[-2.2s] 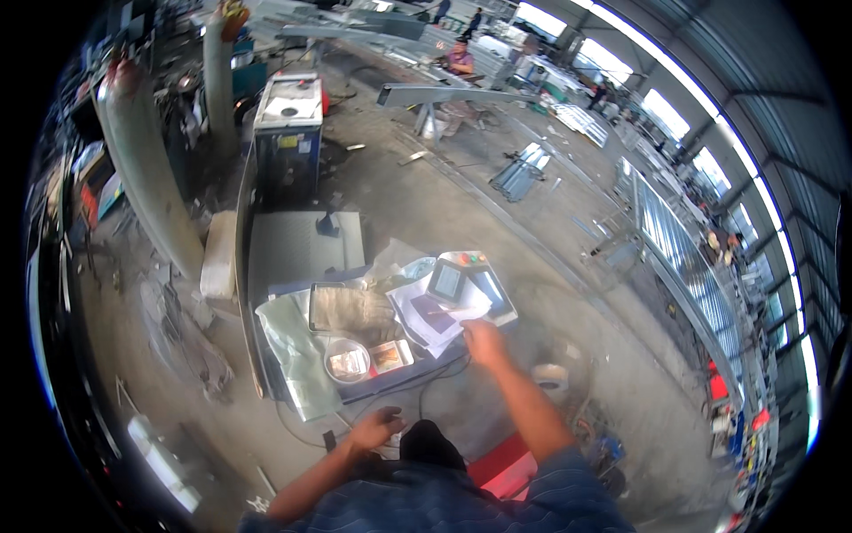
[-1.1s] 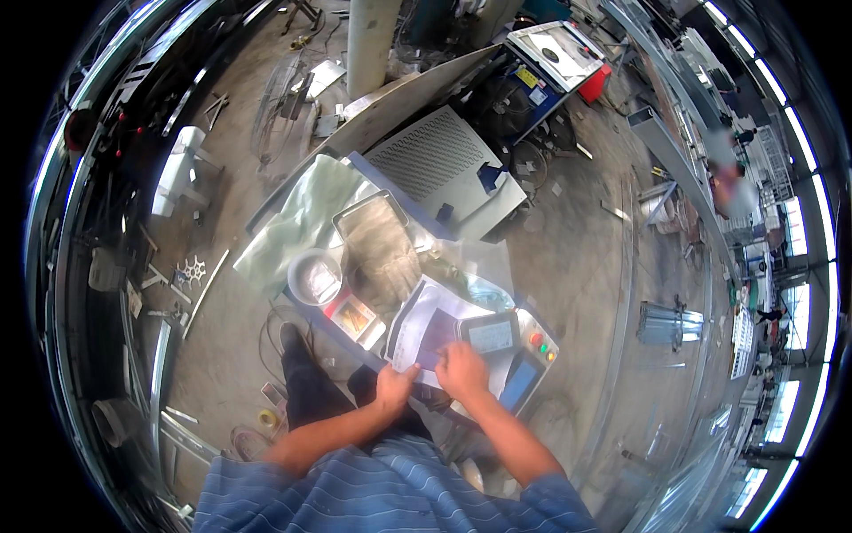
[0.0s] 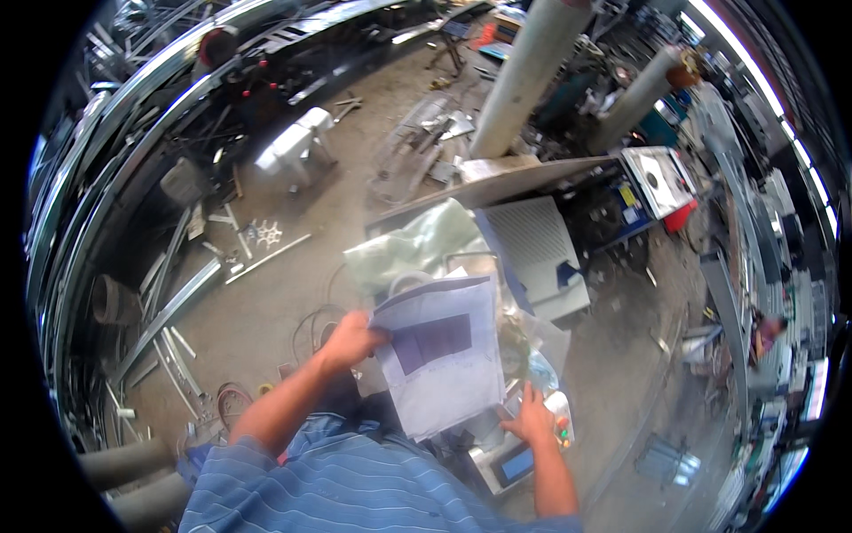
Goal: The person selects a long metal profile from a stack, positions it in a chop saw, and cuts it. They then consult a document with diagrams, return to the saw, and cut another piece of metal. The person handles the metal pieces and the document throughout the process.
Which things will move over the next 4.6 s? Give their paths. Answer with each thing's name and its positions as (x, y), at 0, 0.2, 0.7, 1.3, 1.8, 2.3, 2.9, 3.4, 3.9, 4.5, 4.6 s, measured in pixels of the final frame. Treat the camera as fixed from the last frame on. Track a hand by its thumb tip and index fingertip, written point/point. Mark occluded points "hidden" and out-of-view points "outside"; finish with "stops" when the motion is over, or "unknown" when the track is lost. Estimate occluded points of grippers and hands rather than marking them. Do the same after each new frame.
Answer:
stack of printed diagram sheets: (441, 357) (401, 336) (278, 244) (200, 156) (220, 87) (223, 66) (212, 61) (191, 55) (213, 46) (220, 34) (222, 31)
left hand: (386, 336)/(388, 338) (342, 305)/(345, 309) (257, 208)/(267, 212) (187, 201)/(202, 190) (202, 126)/(210, 124) (206, 100)/(211, 102) (202, 78)/(205, 83) (183, 69)/(186, 77) (187, 91)/(193, 100) (175, 101)/(182, 110) (177, 98)/(184, 107)
right hand: (502, 427)/(534, 383) (499, 422)/(538, 381) (345, 264)/(360, 253) (231, 167)/(241, 160) (253, 90)/(259, 93) (256, 63)/(259, 68) (239, 56)/(241, 59) (214, 51)/(216, 54) (232, 36)/(234, 37) (240, 29)/(241, 31) (241, 27)/(242, 28)

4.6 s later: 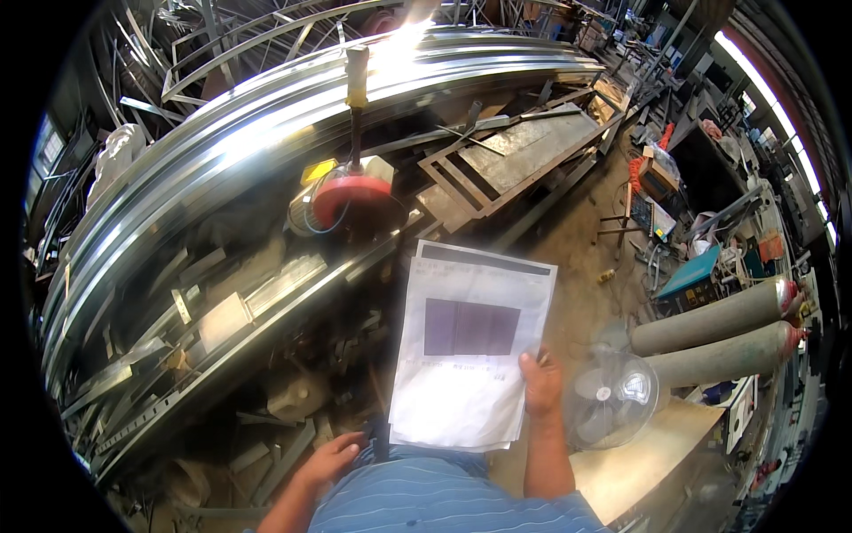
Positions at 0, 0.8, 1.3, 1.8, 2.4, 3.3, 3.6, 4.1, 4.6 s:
stack of printed diagram sheets: (470, 346) (473, 277) (477, 325) (474, 316) (465, 316) (469, 338) (469, 341) (466, 329) (471, 328)
left hand: (358, 447)/(362, 436) (401, 370)/(391, 369) (391, 391)/(381, 390) (378, 373)/(370, 371) (387, 376)/(379, 372) (436, 349)/(451, 336) (436, 345)/(453, 330) (449, 348)/(443, 336) (451, 346)/(451, 340)
right hand: (523, 354)/(520, 351) (505, 261)/(503, 261) (494, 310)/(491, 306) (485, 306)/(481, 302) (481, 300)/(475, 293) (501, 314)/(495, 310) (496, 317)/(492, 314) (491, 313)/(491, 312) (496, 317)/(497, 317)

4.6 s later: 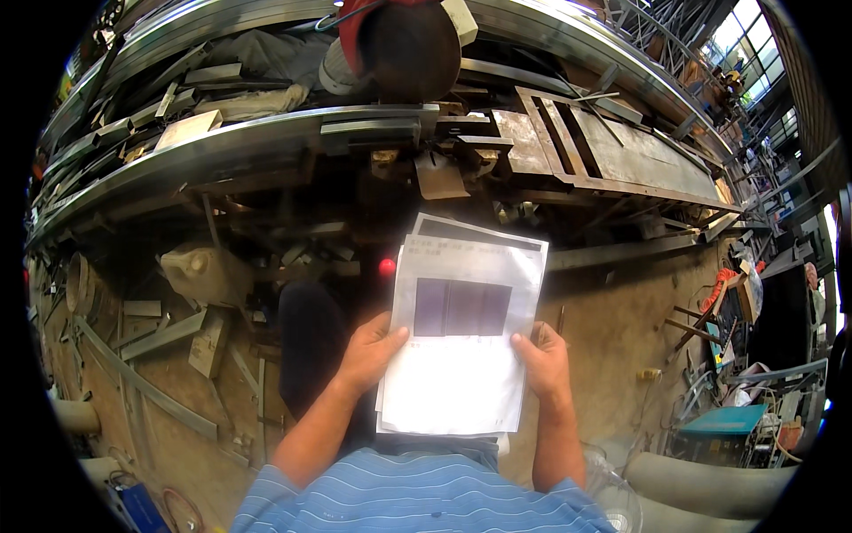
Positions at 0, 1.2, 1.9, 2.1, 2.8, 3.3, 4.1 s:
stack of printed diagram sheets: (461, 326) (459, 329) (474, 331) (476, 329) (476, 339) (474, 340) hidden
left hand: (407, 332)/(416, 324) (411, 343)/(415, 329) (422, 340)/(427, 329) (426, 338)/(429, 328) (427, 347)/(432, 333) (426, 348)/(429, 338) unknown
right hand: (513, 335)/(515, 336) (513, 340)/(511, 339) (526, 358)/(519, 361) (528, 356)/(522, 358) (430, 385)/(451, 377) stops

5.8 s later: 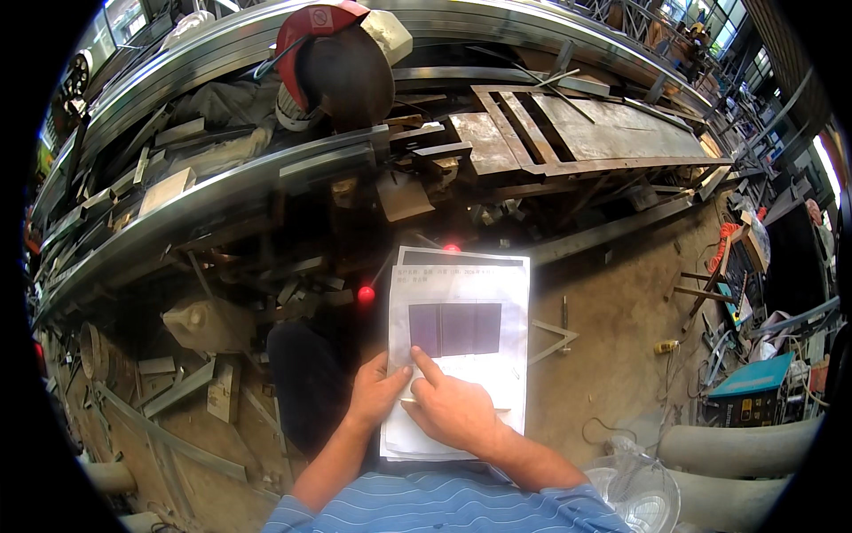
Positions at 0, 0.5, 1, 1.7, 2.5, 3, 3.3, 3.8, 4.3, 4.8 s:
thin white pen: (453, 405) (451, 403) (451, 403) (451, 404) (444, 387) (453, 384) stops
right hand: (411, 406)/(429, 397) (410, 405)/(428, 396) (409, 404)/(426, 393) (410, 405)/(426, 395) (404, 387)/(419, 378) (414, 381)/(431, 372) (422, 379)/(438, 371) stops

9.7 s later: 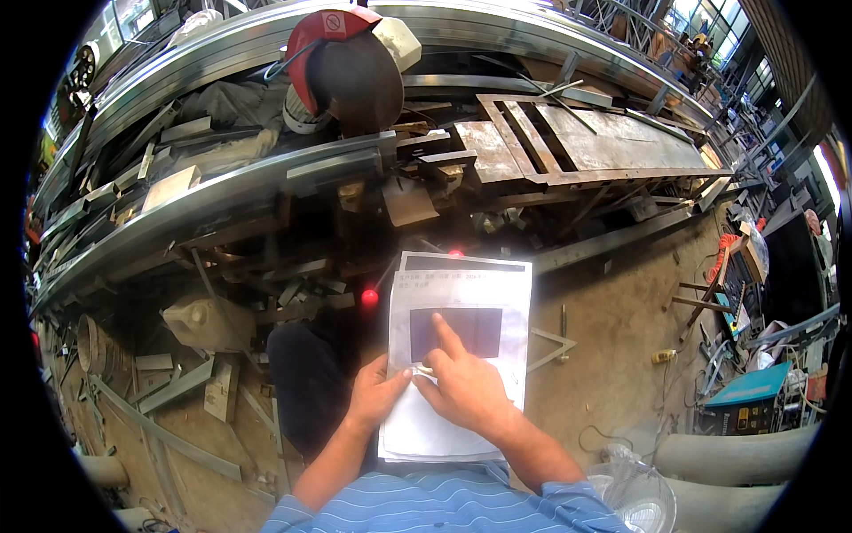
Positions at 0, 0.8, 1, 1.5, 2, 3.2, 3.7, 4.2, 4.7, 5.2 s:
thin white pen: (458, 385) (464, 415) (464, 415) (471, 418) (546, 359) hidden hidden hidden hidden hidden
right hand: (421, 381)/(436, 371) (423, 414)/(444, 403) (423, 416)/(443, 404) (431, 415)/(444, 404) (518, 362)/(535, 342) (507, 376)/(517, 352) (511, 377)/(516, 357) (508, 381)/(518, 356) stops

